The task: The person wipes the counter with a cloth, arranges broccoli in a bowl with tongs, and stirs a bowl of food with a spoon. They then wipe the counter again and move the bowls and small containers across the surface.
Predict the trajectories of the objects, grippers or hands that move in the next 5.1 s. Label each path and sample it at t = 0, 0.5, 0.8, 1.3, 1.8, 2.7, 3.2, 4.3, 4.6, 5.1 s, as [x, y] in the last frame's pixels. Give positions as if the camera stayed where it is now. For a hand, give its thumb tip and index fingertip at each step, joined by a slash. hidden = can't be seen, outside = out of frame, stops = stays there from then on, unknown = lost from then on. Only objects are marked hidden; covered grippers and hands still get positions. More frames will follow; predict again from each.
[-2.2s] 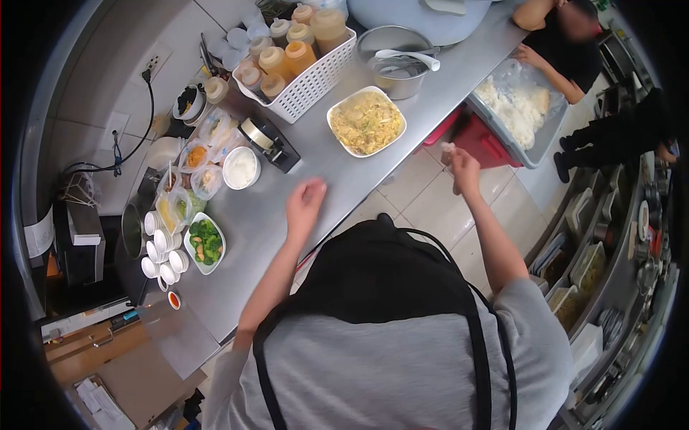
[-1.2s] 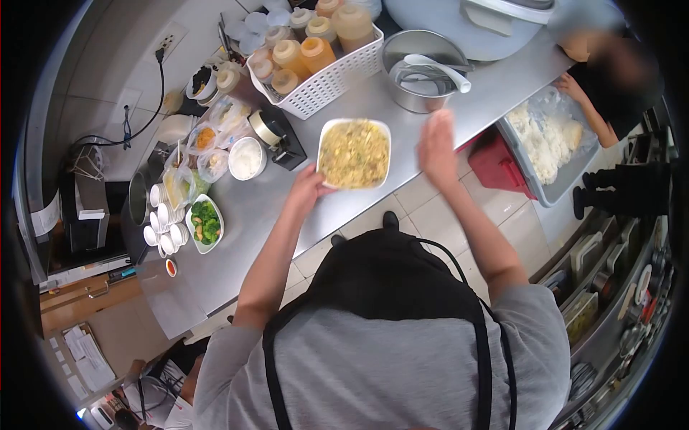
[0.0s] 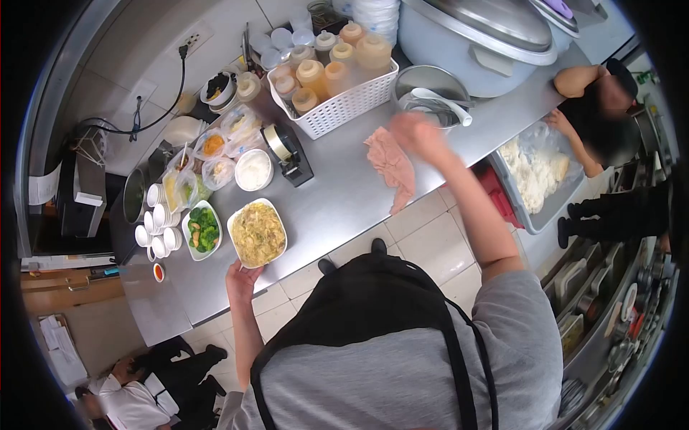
metal spoon: hidden hidden hidden [434, 103] [265, 201] [238, 227] [232, 252] [250, 247] [245, 247] [263, 246]
left hand: [239, 259]/[247, 250] [219, 257]/[220, 249] [210, 265]/[220, 270] [215, 257]/[223, 259] [225, 246]/[229, 235] [224, 237]/[228, 227] [213, 256]/[235, 237] [203, 263]/[230, 245] [203, 263]/[228, 245] [215, 264]/[225, 254]
right hand: [400, 129]/[399, 118] [453, 99]/[448, 86] [444, 107]/[451, 105] [459, 79]/[460, 80] [284, 204]/[271, 199] [265, 227]/[252, 226] [260, 242]/[247, 242] [276, 238]/[265, 238] [272, 235]/[262, 237] [286, 223]/[274, 230]

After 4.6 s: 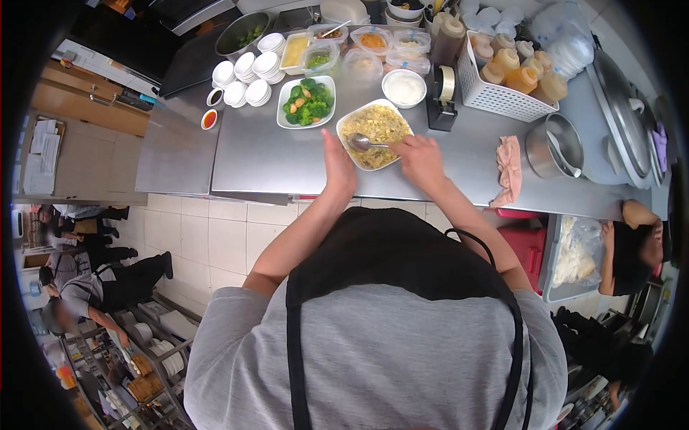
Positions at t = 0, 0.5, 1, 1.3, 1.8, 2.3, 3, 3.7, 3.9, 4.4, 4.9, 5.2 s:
white square bowl of fried rice: [375, 135] [377, 135] [377, 136] [377, 143] [376, 146] [376, 146] [387, 148] [391, 148] [392, 149] [376, 156] [375, 163] [369, 161]
pink cloth: [508, 169] [508, 169] [508, 169] [508, 169] [508, 169] [508, 169] [508, 169] [508, 169] [508, 169] [502, 156] [369, 116] [411, 126]
metal spoon: [369, 143] [387, 154] [421, 138] [401, 128] [385, 128] [408, 126] [414, 133] [560, 155] [560, 151] hidden hidden hidden
left hand: [324, 126]/[344, 130] [330, 136]/[331, 137] [340, 128]/[342, 123] [351, 156]/[354, 148] [340, 113]/[342, 117] [364, 86]/[373, 91] [353, 139]/[358, 127] [359, 154]/[361, 141] [360, 153]/[361, 140] [340, 148]/[347, 145] [356, 132]/[361, 130] [343, 137]/[351, 131]
right hand: [407, 151]/[395, 145] [425, 150]/[411, 147] [437, 156]/[431, 145] [427, 152]/[419, 140] [415, 148]/[405, 137] [436, 162]/[427, 143] [434, 165]/[427, 148] [573, 169]/[577, 157] [572, 164]/[575, 158] [499, 157]/[500, 156] [367, 122]/[369, 120] [402, 112]/[403, 111]

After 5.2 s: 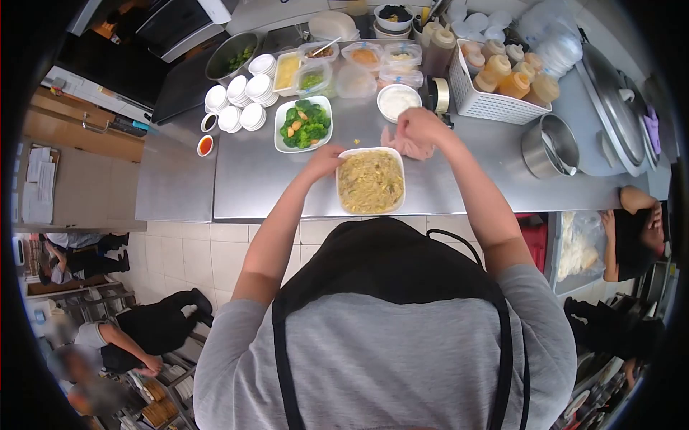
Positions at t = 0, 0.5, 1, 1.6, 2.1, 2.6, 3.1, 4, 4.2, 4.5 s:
white square bowl of fried rice: [370, 181] [342, 188] [327, 190] [349, 173] [366, 162] [366, 163] [374, 160] [450, 169] [444, 150] [445, 175]
pink cloth: [409, 142] [378, 129] [446, 212] [497, 191] [511, 248] [423, 162] [448, 195] [434, 201] [430, 202] [414, 191]
left hand: [343, 159]/[350, 151] [310, 191]/[316, 177] [295, 197]/[298, 181] [322, 184]/[322, 169] [326, 165]/[322, 154] [349, 129]/[352, 126] [336, 155]/[338, 156] [415, 184]/[425, 168] [418, 176]/[427, 157] [413, 194]/[418, 174]
right hand: [400, 130]/[400, 128] [374, 134]/[365, 125] [448, 215]/[443, 213] [494, 194]/[491, 181] [509, 241]/[511, 238] [414, 140]/[412, 134] [469, 180]/[459, 174] [478, 158]/[460, 145] [461, 157]/[440, 149] [475, 147]/[455, 139]

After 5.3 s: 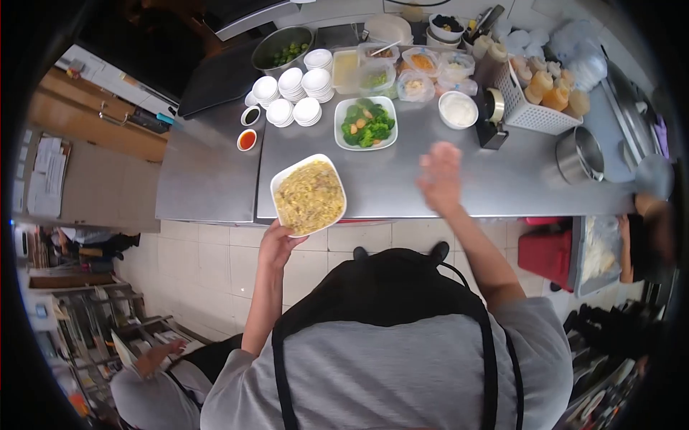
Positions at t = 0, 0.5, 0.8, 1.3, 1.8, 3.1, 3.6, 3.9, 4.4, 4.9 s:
white square bowl of fried rice: [308, 195] [293, 157] [320, 144] stops
pink cloth: [439, 169] [321, 197] [478, 191] [458, 222] [474, 198] [494, 179] [494, 179] [494, 179] [492, 180] [498, 181]
left hand: [292, 227]/[298, 211] [278, 180]/[282, 170] [305, 166]/[309, 157] [441, 218]/[429, 173] [454, 259]/[457, 219] [326, 284]/[323, 266] [351, 288]/[342, 270] [341, 292]/[331, 277] [338, 274]/[331, 260] [327, 223]/[326, 204]
right hand: [421, 174]/[434, 149] [318, 212]/[310, 198] [472, 190]/[481, 173] [478, 238]/[472, 209] [493, 208]/[490, 203] [518, 216]/[511, 208] [506, 209]/[505, 206] [506, 231]/[505, 231] [506, 187]/[507, 179] [343, 163]/[341, 160]

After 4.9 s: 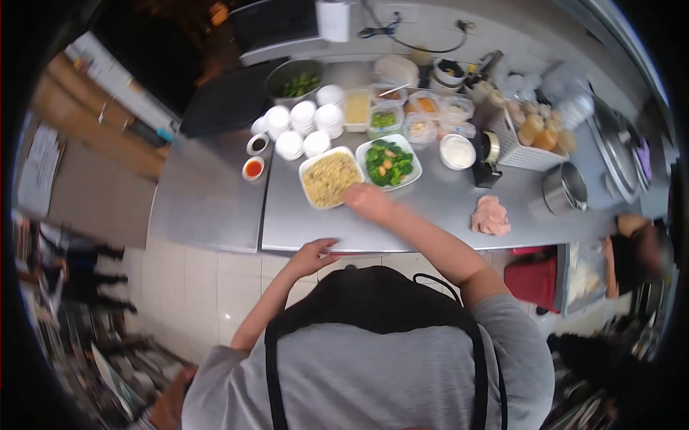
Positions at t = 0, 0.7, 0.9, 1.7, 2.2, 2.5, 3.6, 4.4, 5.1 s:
white square bowl of fried rice: [331, 177] [330, 179] [332, 179] [357, 159] stops
pink cloth: [491, 216] [491, 216] [491, 216] [511, 211] [401, 212] [321, 213] [339, 244] [503, 233] [323, 239]
white square bowl of broccoli: [389, 162] [389, 162] [390, 163] [416, 158] stops
left hand: [336, 256]/[334, 238] [313, 197]/[307, 181] [316, 199]/[312, 180] [322, 184]/[322, 180] [301, 224]/[304, 222] [295, 261]/[296, 258] [326, 353]/[324, 359] [294, 309]/[292, 307] [291, 354]/[288, 353]
right hand: [353, 200]/[351, 196] [476, 152]/[474, 154] [474, 145]/[469, 148] [510, 200]/[521, 192] [397, 234]/[390, 212] [315, 228]/[305, 208] [335, 257]/[319, 233] [501, 222]/[522, 218] [315, 242]/[316, 218]

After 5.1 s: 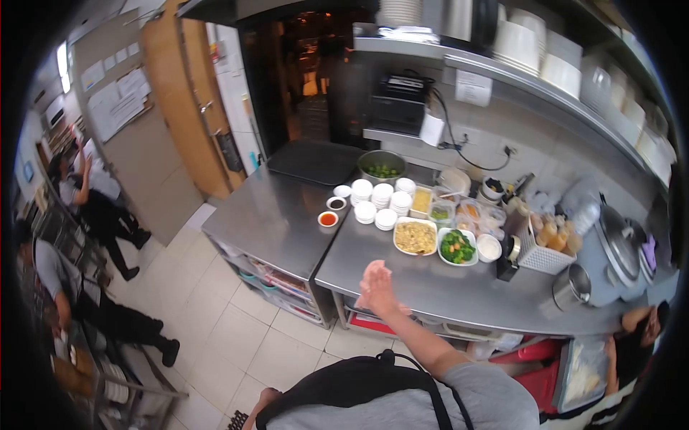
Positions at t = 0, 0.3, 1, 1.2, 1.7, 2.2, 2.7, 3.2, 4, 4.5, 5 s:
pink cloth: [375, 285] [331, 295] [345, 289] [356, 270] [327, 256] [291, 228] [267, 194] [280, 214] [318, 251] [379, 254] [379, 249]
left hand: [283, 391]/[279, 391] [285, 389]/[283, 390] [278, 386]/[278, 388] [272, 388]/[272, 390] [273, 388]/[271, 390] [249, 354]/[248, 358] [263, 383]/[261, 383] [246, 331]/[246, 333] [269, 209]/[268, 214] [338, 190]/[335, 188] [326, 177]/[329, 177]
right hand: [367, 286]/[375, 267] [330, 292]/[329, 285] [343, 257]/[340, 260] [361, 251]/[371, 234] [311, 262]/[315, 243] [278, 237]/[283, 217] [257, 196]/[262, 183] [272, 216]/[270, 209] [318, 254]/[315, 248] [361, 255]/[373, 241] [363, 249]/[375, 235]

